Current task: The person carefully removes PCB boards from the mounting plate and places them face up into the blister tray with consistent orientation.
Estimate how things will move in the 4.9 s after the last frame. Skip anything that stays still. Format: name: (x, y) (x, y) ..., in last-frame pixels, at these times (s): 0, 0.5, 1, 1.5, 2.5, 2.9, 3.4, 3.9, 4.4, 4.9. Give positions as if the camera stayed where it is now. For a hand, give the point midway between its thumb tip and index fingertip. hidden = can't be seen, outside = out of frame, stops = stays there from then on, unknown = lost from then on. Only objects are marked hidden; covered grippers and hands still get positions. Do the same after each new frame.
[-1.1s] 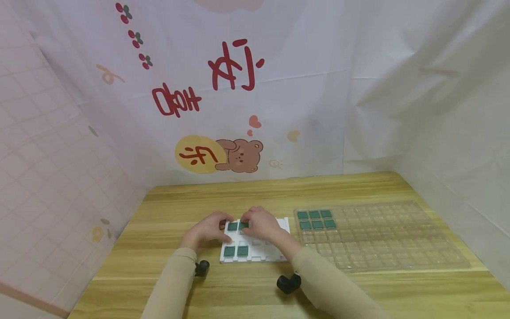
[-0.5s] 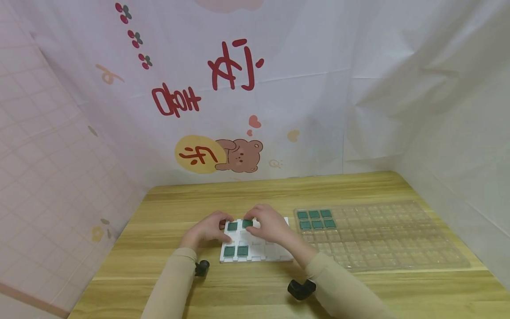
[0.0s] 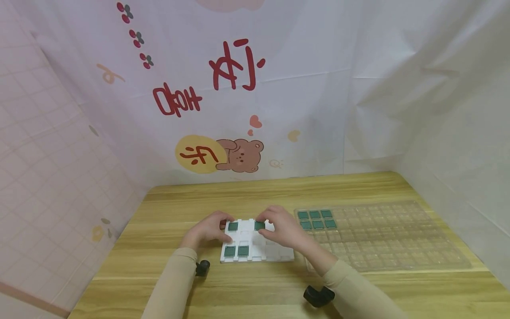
small green square PCB: (260, 226) (275, 228) (292, 228) (302, 231) (310, 231) (310, 234) stops
right hand: (258, 228) (274, 231) (292, 232) (301, 234) (310, 235) (311, 238) (310, 238) (310, 238) (309, 238) (310, 233)

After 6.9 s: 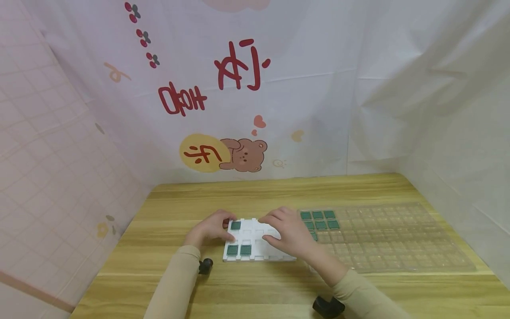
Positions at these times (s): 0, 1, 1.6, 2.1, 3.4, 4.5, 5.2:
right hand: (262, 231) (245, 249) (244, 252) (245, 253) (247, 252) (246, 251) (248, 248)

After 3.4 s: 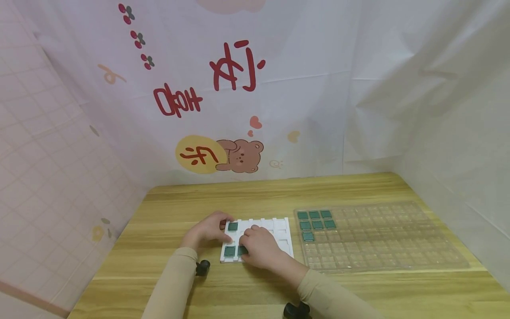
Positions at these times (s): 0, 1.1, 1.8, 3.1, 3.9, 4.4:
small green square PCB: (242, 251) (243, 249) (246, 245) (267, 243) (286, 241) (302, 239)
right hand: (244, 253) (243, 252) (245, 248) (267, 247) (286, 245) (302, 241)

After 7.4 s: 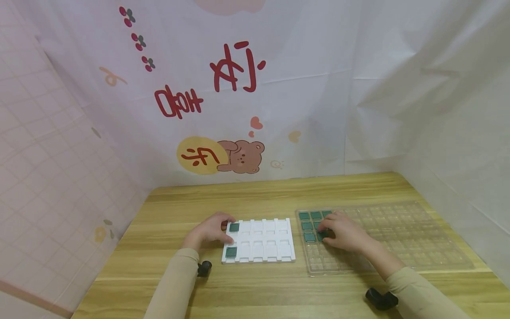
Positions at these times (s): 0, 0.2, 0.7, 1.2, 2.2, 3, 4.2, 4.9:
right hand: (324, 238) (324, 237) (321, 231) (309, 227) (279, 230) (249, 222) (234, 229) (233, 229)

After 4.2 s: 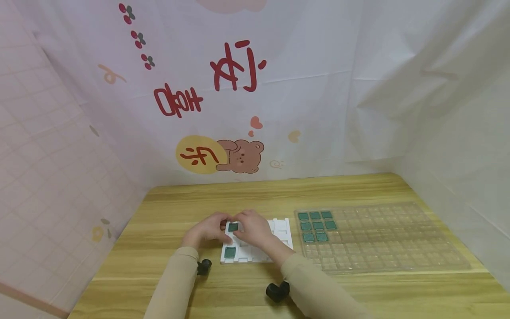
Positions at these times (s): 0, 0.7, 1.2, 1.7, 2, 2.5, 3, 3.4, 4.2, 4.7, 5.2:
small green square PCB: (233, 227) (233, 227) (233, 226) (233, 227) (232, 227) (233, 226) (233, 227) (234, 227) (241, 226) (251, 228) (267, 230)
right hand: (233, 228) (233, 228) (232, 229) (232, 228) (232, 229) (232, 229) (232, 229) (233, 228) (239, 229) (249, 231) (267, 234)

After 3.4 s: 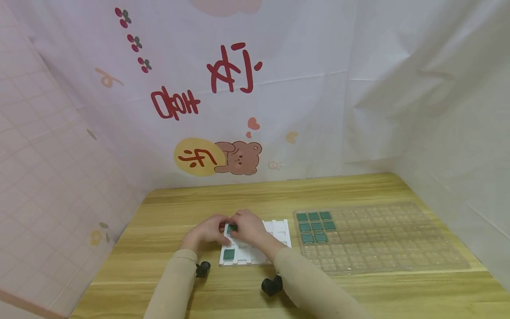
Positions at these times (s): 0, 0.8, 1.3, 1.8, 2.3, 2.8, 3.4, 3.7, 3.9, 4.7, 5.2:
small green square PCB: (233, 229) (239, 228) (249, 229) (266, 232) (287, 229) (306, 228) (319, 234) (327, 234) (330, 235) (334, 235) (334, 235)
right hand: (231, 230) (237, 231) (248, 233) (265, 235) (287, 233) (306, 231) (320, 236) (326, 237) (330, 238) (336, 238) (335, 238)

